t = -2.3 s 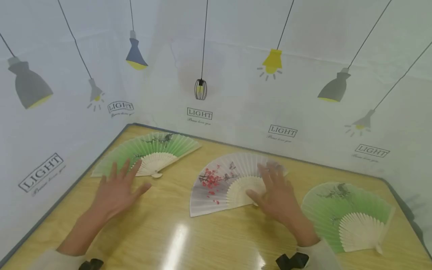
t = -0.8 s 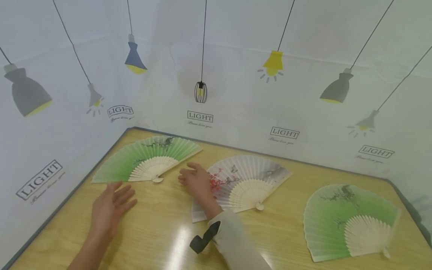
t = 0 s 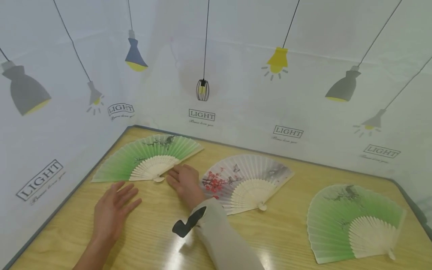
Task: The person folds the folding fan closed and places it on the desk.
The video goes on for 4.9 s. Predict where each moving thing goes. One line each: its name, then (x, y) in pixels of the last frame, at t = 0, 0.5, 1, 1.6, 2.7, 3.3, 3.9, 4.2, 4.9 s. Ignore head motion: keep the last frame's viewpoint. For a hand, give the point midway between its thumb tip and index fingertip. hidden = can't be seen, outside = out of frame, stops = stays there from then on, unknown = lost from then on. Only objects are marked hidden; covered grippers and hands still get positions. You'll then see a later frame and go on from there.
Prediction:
green folding fan: (151, 157) (152, 159) (155, 157) (175, 153) (194, 152) (214, 151) (216, 152) (216, 152) (214, 156)
left hand: (125, 181) (129, 182) (132, 179) (149, 170) (165, 167) (184, 166) stops
right hand: (178, 163) (179, 161) (183, 161) (206, 161) (227, 169) (243, 172) (245, 173) (245, 172) (242, 171)

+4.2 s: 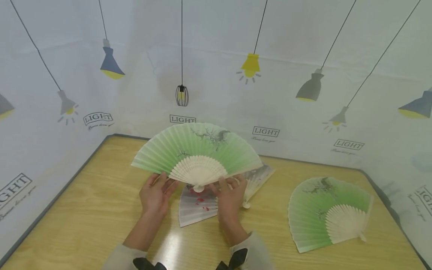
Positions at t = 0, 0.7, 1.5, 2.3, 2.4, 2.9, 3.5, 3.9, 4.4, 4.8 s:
green folding fan: (197, 154) (195, 159) (194, 163) (192, 167) (192, 167) (191, 169) (191, 171) stops
left hand: (168, 169) (169, 168) (172, 168) (174, 167) (174, 167) (175, 167) (177, 168) stops
right hand: (227, 172) (224, 172) (218, 172) (213, 174) (212, 173) (209, 175) (208, 175) (208, 175) (204, 174) (204, 176)

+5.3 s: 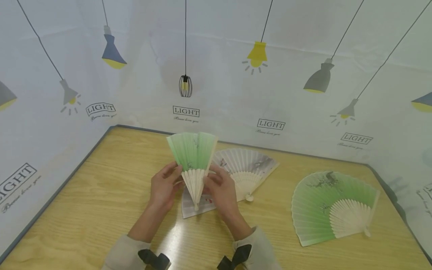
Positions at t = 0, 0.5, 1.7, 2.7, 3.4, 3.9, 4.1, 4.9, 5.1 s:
green folding fan: (193, 167) (193, 168) (192, 169) (192, 171) (193, 172) (192, 173) (192, 173) (189, 175) (178, 173)
left hand: (184, 163) (185, 163) (186, 165) (189, 165) (192, 167) (192, 167) (193, 167) (189, 165) (180, 162)
right hand: (207, 170) (205, 170) (203, 171) (201, 172) (199, 173) (199, 173) (199, 173) (197, 173) (187, 173)

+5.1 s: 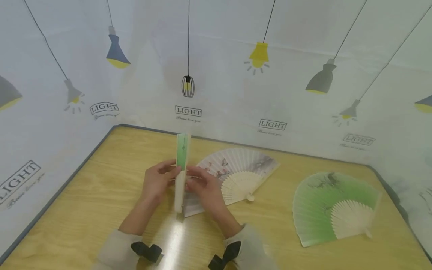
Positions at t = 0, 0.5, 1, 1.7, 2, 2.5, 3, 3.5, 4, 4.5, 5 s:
green folding fan: (181, 171) (161, 171) (152, 172) (150, 170) (150, 171) (159, 170) stops
white folding fan with red blossoms: (233, 175) (233, 175) (233, 175) (233, 175) (233, 175) (233, 175) (233, 175) (233, 175) (237, 174) (237, 173) (243, 166)
left hand: (182, 162) (164, 162) (156, 163) (151, 163) (151, 162) (169, 154) (194, 163) (214, 183) (221, 189) (222, 190) (229, 194)
right hand: (189, 173) (171, 171) (165, 168) (159, 166) (160, 166) (184, 162) (232, 168) (266, 177) (266, 180) (260, 180) (262, 179)

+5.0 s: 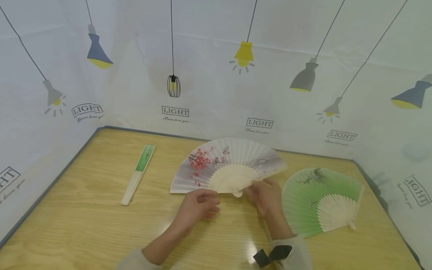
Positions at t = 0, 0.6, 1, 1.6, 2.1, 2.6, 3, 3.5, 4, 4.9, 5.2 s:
white folding fan with red blossoms: (229, 165) (231, 159) (227, 161) (224, 164) (224, 166) (224, 168) (223, 168) (222, 170) (221, 172) stops
left hand: (217, 194) (204, 175) (200, 173) (199, 172) (200, 171) (201, 172) (202, 171) (203, 171) stops
right hand: (251, 177) (250, 177) (248, 180) (247, 180) (246, 179) (245, 177) (244, 177) (241, 178) (238, 178) (235, 179) (234, 179)

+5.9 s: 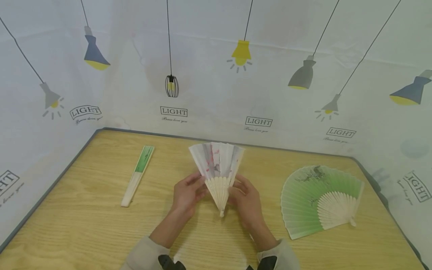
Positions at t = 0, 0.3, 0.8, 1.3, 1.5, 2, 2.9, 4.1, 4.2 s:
white folding fan with red blossoms: (218, 176) (217, 177) (217, 177) (217, 178) (217, 179) (216, 179) (216, 181) (214, 185) (214, 185)
right hand: (231, 179) (230, 179) (228, 179) (227, 180) (227, 180) (224, 180) (222, 181) stops

